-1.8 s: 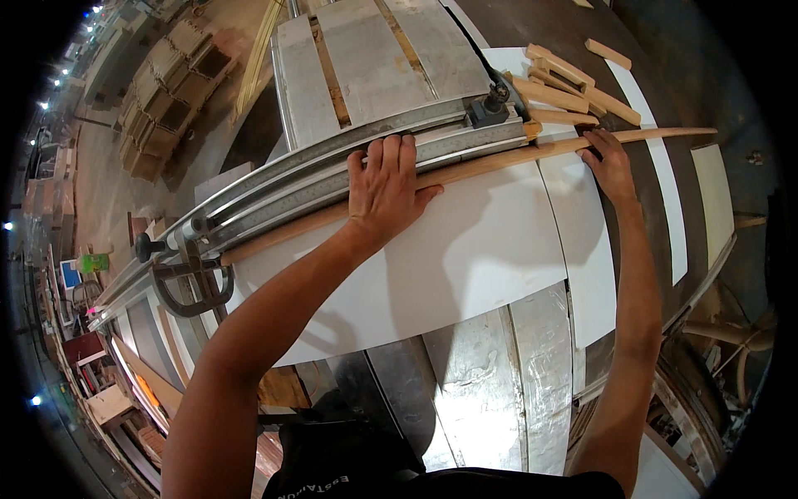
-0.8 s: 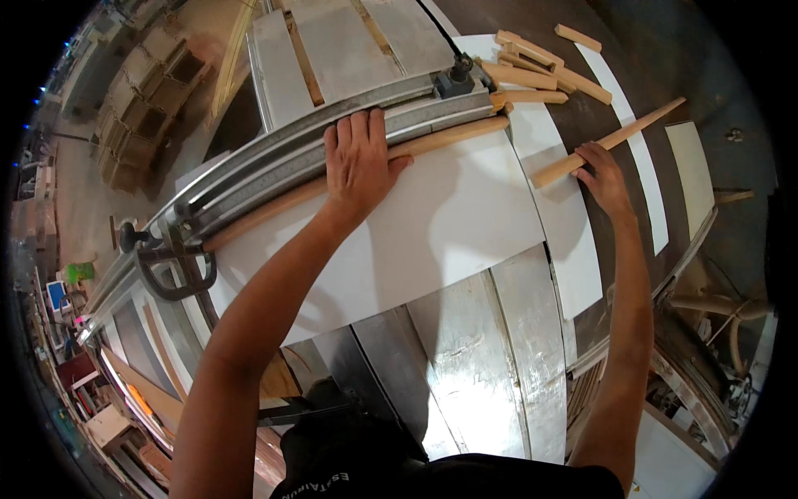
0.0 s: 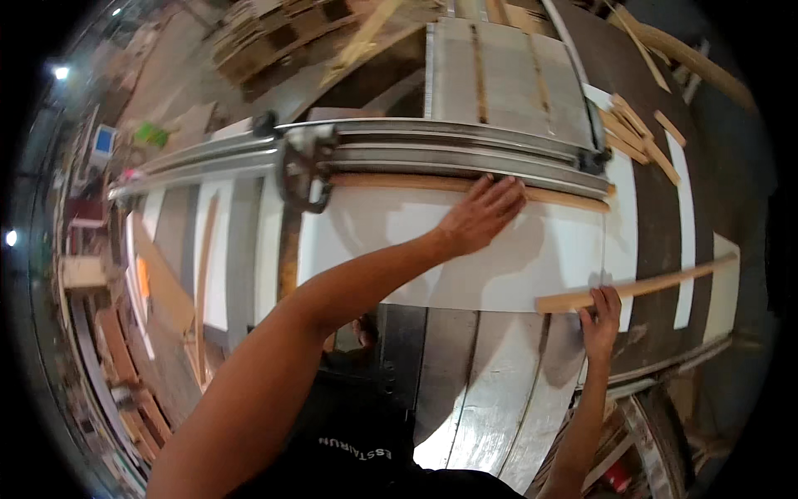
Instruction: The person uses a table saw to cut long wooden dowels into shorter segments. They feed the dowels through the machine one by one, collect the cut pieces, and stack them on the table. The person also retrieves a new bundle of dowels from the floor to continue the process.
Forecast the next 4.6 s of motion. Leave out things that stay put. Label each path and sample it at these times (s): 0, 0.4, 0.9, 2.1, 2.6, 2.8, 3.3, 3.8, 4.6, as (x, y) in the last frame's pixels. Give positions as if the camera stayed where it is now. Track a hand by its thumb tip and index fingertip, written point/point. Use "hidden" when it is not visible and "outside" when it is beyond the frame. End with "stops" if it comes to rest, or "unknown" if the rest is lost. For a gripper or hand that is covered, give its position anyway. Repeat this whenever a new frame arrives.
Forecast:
wooden dowel: (480, 187) (481, 242) (197, 283) (227, 257) stops
long wooden dowel: (642, 287) (640, 300) (632, 302) (526, 211) (525, 199) (527, 200) (516, 206) (527, 201) (540, 202)
sliding saw table with metal fence: (418, 150) (402, 160) (402, 160) (414, 157) (414, 158) (416, 160) (399, 157) (430, 161) (442, 161)
left hand: (505, 217)/(517, 188) (508, 255)/(508, 245) (205, 294)/(194, 286) (454, 212)/(458, 146) (459, 206)/(464, 154) (507, 212)/(496, 162) (507, 210)/(499, 162) (502, 207)/(496, 158) (497, 203)/(493, 157)
right hand: (581, 311)/(594, 291) (582, 322)/(590, 305) (577, 315)/(585, 299) (530, 232)/(544, 217) (555, 216)/(571, 209) (555, 212)/(564, 206) (639, 234)/(650, 218) (637, 228)/(648, 215) (633, 226)/(643, 213)

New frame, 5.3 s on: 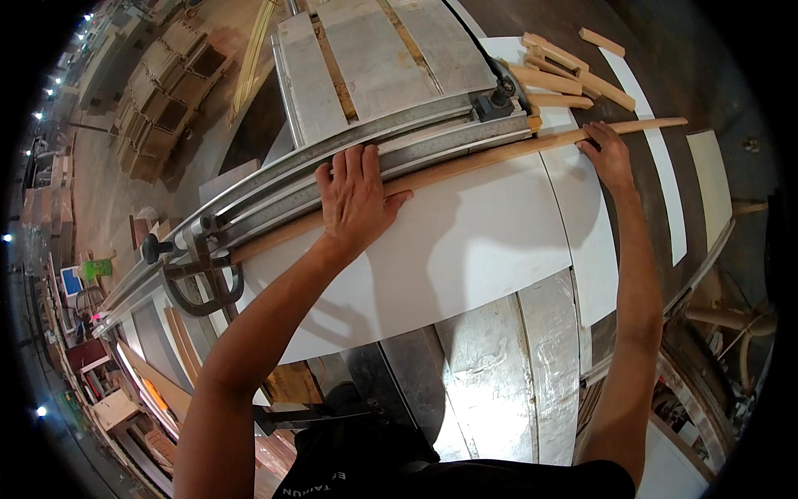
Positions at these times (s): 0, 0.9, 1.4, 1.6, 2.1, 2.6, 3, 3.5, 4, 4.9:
long wooden dowel: (459, 167) (620, 131) (632, 172) (633, 197) (590, 242) (560, 274) (568, 273) (560, 270) (459, 223) (379, 199)
wooden dowel: hidden (386, 188) (384, 185) (379, 185) (374, 195) (381, 218) (329, 380) (212, 391) (176, 350) (176, 350)
sliding saw table with metal fence: (324, 181) (320, 176) (322, 178) (312, 181) (303, 182) (284, 199) (284, 199) (284, 199) (284, 199) (293, 191)
left hand: (407, 196)/(373, 149) (406, 195)/(371, 148) (405, 188)/(374, 145) (402, 187)/(373, 145) (417, 187)/(384, 147) (398, 217)/(392, 202) (352, 374)/(346, 362) (217, 400)/(210, 396) (230, 384)/(201, 379) (385, 204)/(370, 154)
right hand: (583, 144)/(588, 126) (582, 148)/(589, 128) (603, 192)/(610, 172) (602, 214)/(610, 195) (542, 277)/(552, 254) (510, 298)/(521, 276) (525, 288)/(532, 267) (520, 274)/(526, 256) (379, 256)/(386, 234) (369, 283)/(374, 262)

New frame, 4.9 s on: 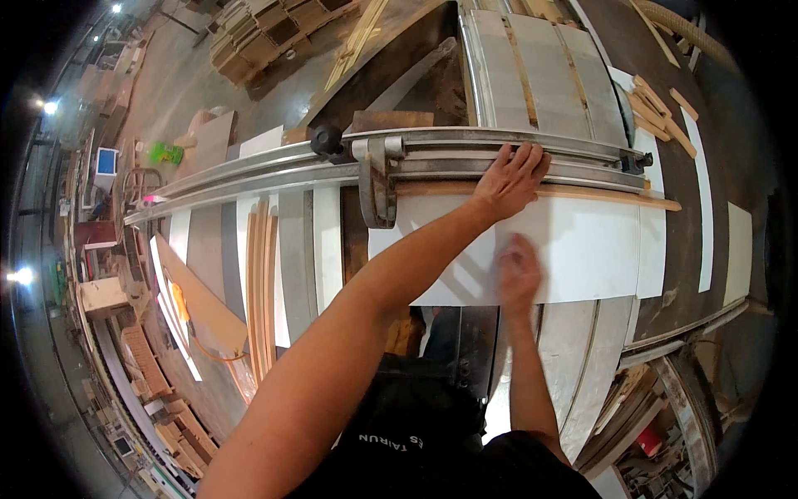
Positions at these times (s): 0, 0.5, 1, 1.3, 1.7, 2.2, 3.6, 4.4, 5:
long wooden dowel: (536, 191) (554, 188) (557, 191) (562, 190) (569, 192) (571, 190) (570, 187) (544, 182) (532, 180)
sliding saw table with metal fence: (455, 153) (481, 153) (486, 157) (491, 157) (497, 159) (500, 156) (487, 157) (484, 152) (488, 148)
left hand: (535, 197)/(546, 156) (528, 199)/(537, 153) (527, 196)/(532, 156) (532, 195)/(532, 154) (530, 197)/(530, 153) stops
right hand: (504, 253)/(511, 238) (600, 198)/(612, 203) (594, 194)/(587, 194) (598, 195)/(593, 195) (601, 192)/(596, 196) (601, 189)/(597, 197) (592, 186)/(586, 195) stops

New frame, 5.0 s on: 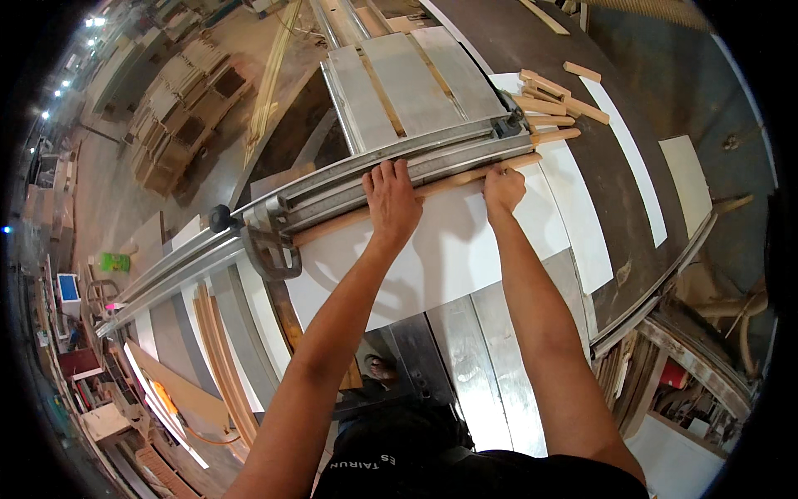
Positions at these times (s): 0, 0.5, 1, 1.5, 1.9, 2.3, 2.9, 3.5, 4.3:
long wooden dowel: (418, 192) (413, 200) (468, 295) (228, 391) (225, 400) (219, 392) stops
long white board strip: (157, 409) (157, 409) (157, 409) (157, 409) (157, 409) (163, 394) (152, 393) (147, 396) (184, 370)
short white block: hidden hidden hidden (160, 416) (160, 416) (160, 416) (144, 380) (152, 377) (163, 372)
sliding saw table with metal fence: (362, 178) (315, 193) (338, 198) stops
left hand: (418, 197)/(404, 163) (414, 201)/(408, 169) (477, 309)/(473, 300) (250, 399)/(239, 393) (239, 388)/(235, 384) (194, 412)/(186, 420) (170, 405)/(165, 403) (144, 397)/(154, 386) (371, 471)/(320, 428)
right hand: (494, 167)/(495, 175) (497, 172)/(499, 172) (567, 248)/(560, 254) (512, 269)/(503, 257) outside/(138, 474) unknown

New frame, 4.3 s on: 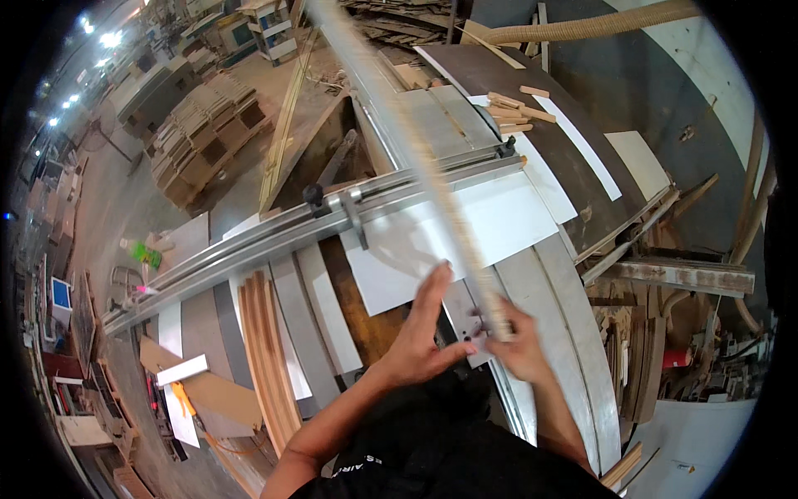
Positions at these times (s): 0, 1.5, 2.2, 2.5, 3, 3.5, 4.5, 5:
long white board strip: (418, 156) (537, 112) (570, 126) (559, 140) (576, 114) (232, 312) (168, 391) (172, 390)
short wooden offcuts: (511, 115) (511, 115) (515, 82) (507, 82) stops
left hand: (473, 346)/(447, 269) (393, 326)/(372, 305) (384, 325)/(367, 309) (377, 327)/(362, 312) (408, 314)/(383, 301) (306, 331)/(271, 344) (182, 410)/(163, 405) (191, 357)/(173, 355)
right hand: (484, 344)/(481, 291) (575, 146)/(567, 139) (594, 174)/(588, 164) (590, 180)/(582, 173) (582, 161)/(583, 148) (360, 371)/(343, 347) (398, 417)/(401, 398) (392, 422)/(393, 405)

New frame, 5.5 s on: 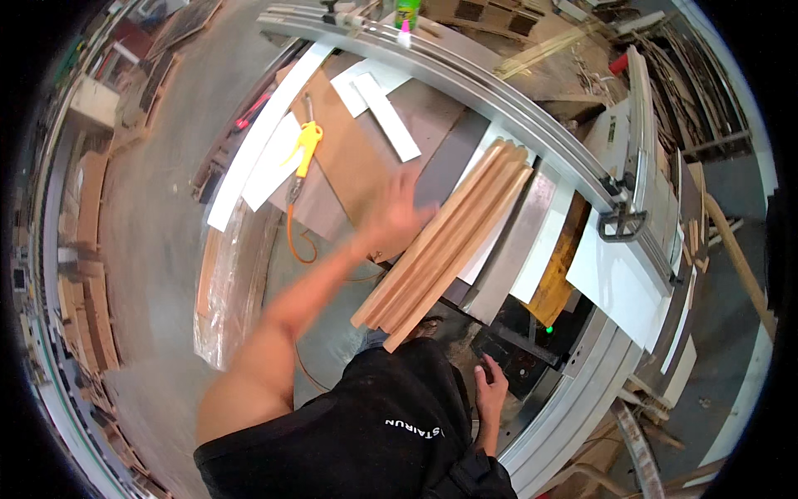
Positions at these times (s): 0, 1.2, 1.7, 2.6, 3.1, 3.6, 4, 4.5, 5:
long wooden dowel: (430, 230) (436, 279) (555, 397) (482, 498) (482, 492) (480, 496) (484, 496) (482, 490) (485, 483)
bunch of wooden dowels: (445, 243) (432, 287) (550, 419) outside outside outside outside stops
left hand: (439, 211)/(413, 164) (438, 236)/(457, 251) (565, 414)/(563, 402) outside/(490, 493) outside/(487, 494) outside/(482, 498) outside/(484, 498) (492, 495)/(491, 491) (489, 494)/(491, 490)
right hand: (477, 367)/(485, 356) (395, 362)/(421, 342) (441, 451)/(485, 456) (449, 497)/(439, 497) outside outside (450, 495)/(444, 492) (445, 493)/(442, 486) (441, 491)/(438, 491)

